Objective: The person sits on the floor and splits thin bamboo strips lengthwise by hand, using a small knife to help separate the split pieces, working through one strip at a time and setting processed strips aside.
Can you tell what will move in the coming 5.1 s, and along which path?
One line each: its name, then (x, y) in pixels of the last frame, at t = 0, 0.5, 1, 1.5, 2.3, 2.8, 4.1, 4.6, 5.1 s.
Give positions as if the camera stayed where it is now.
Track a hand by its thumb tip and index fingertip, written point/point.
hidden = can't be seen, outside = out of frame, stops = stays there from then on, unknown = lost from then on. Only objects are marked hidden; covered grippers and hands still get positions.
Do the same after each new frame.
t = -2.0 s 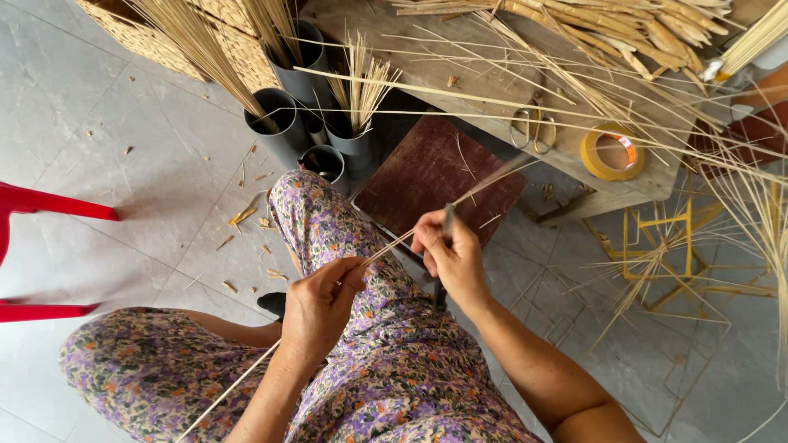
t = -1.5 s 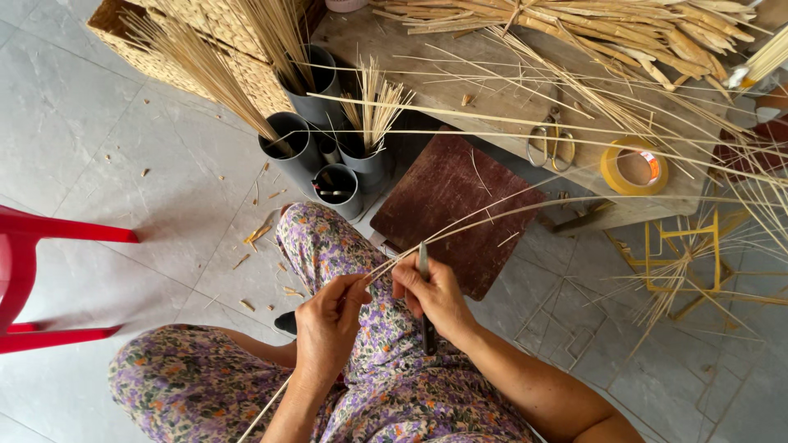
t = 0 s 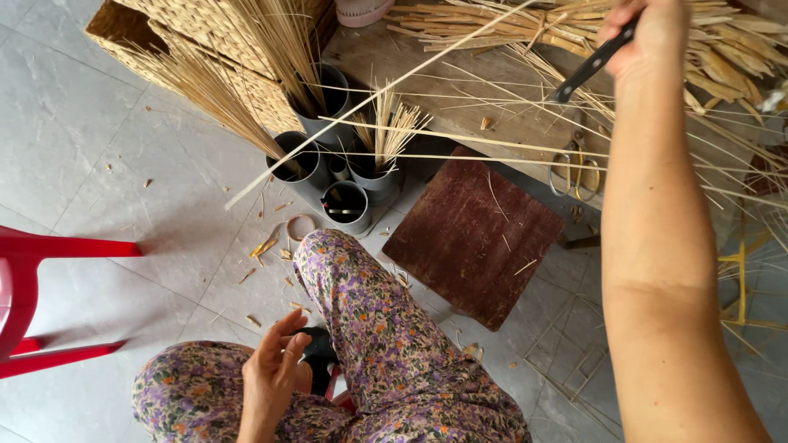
small black-handled knife: (612, 47) (533, 176) (551, 193) (614, 192) (322, 393) (358, 369) hidden (600, 118) (573, 105)
thin split bamboo strip: (412, 71) (395, 204) (398, 245) (394, 240) (350, 297) (306, 275) hidden (510, 56) (514, 46)
left hand: (300, 336)/(294, 314) (269, 256)/(292, 237) (222, 314)/(241, 292) (202, 325)/(218, 304) (319, 330)/(310, 289) (244, 319)/(270, 300) (269, 302)/(278, 281) (277, 303)/(285, 285) (292, 291)/(299, 276)
right hand: outside/(625, 1) (527, 128)/(517, 136) (539, 154)/(527, 161) (606, 144)/(600, 160) (270, 392)/(276, 415) (311, 360)/(308, 367) unknown

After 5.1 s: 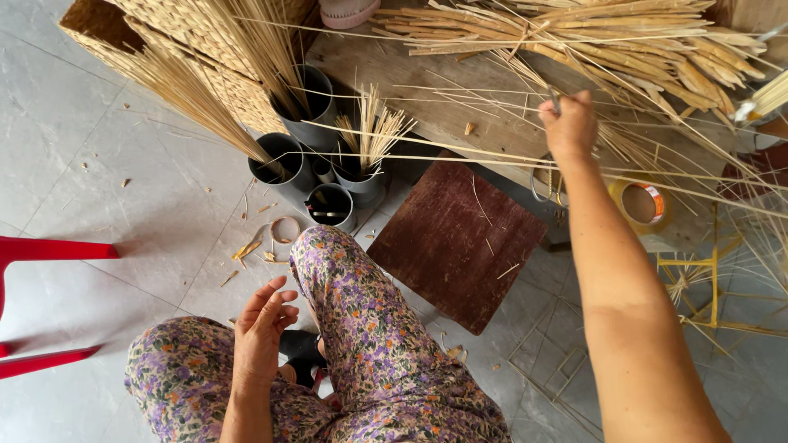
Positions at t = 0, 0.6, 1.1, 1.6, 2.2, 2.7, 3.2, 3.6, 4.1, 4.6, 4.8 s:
small black-handled knife: (557, 111) (639, 76) (506, 214) (497, 196) (520, 246) (535, 297) (509, 256) (474, 273) (392, 358) (375, 361) (374, 347)
thin split bamboo strip: (499, 52) (561, 29) hidden hidden hidden hidden hidden hidden hidden hidden hidden
long bamboo strip with a bent tip: (523, 165) (523, 165) (523, 165) (528, 161) (529, 212) (551, 305) outside outside (126, 350) (125, 376) outside
left hand: (275, 296)/(283, 280) (277, 298)/(284, 283) (279, 298)/(287, 284) (277, 301)/(284, 286) (308, 307)/(301, 284) (274, 348)/(283, 325) outside outside (246, 343)/(243, 313) (312, 318)/(319, 320) (306, 384)/(297, 369)
right hand: (540, 107)/(546, 103) (613, 75)/(623, 59) (487, 176)/(483, 176) (498, 146)/(488, 153) (534, 201)/(526, 204) (563, 248)/(546, 245) (512, 208)/(493, 198) (459, 232)/(443, 227) (374, 363)/(358, 349) (348, 385)/(337, 373) (348, 362)/(344, 362)

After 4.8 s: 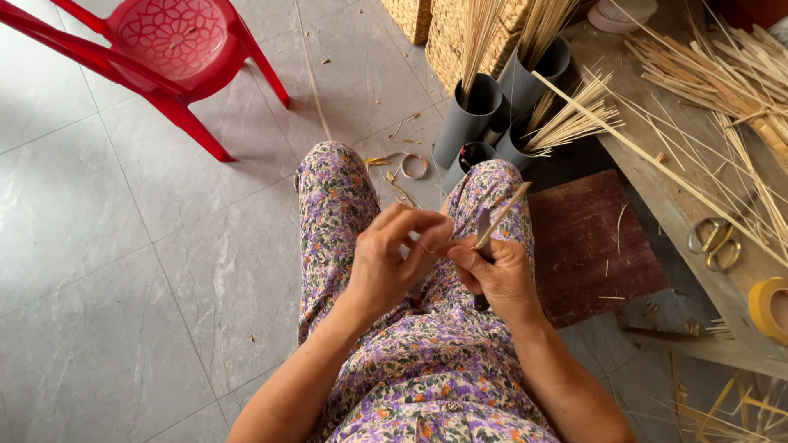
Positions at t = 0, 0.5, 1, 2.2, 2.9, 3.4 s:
small black-handled knife: (483, 256) (460, 269) (513, 280) (499, 307) (494, 310) (490, 311)
long bamboo strip with a bent tip: (323, 117) (324, 115) (339, 126) (339, 130) (337, 132) (332, 130)
left hand: (438, 233)/(436, 221) (454, 237)/(456, 219) (462, 245)/(467, 221) (465, 257)/(469, 234) (464, 252)/(463, 237) (460, 250)/(464, 236)
right hand: (458, 252)/(447, 255) (443, 284)/(439, 262) (524, 271)/(484, 251) (512, 272)/(486, 228) (507, 277)/(482, 235) (502, 278)/(478, 234)

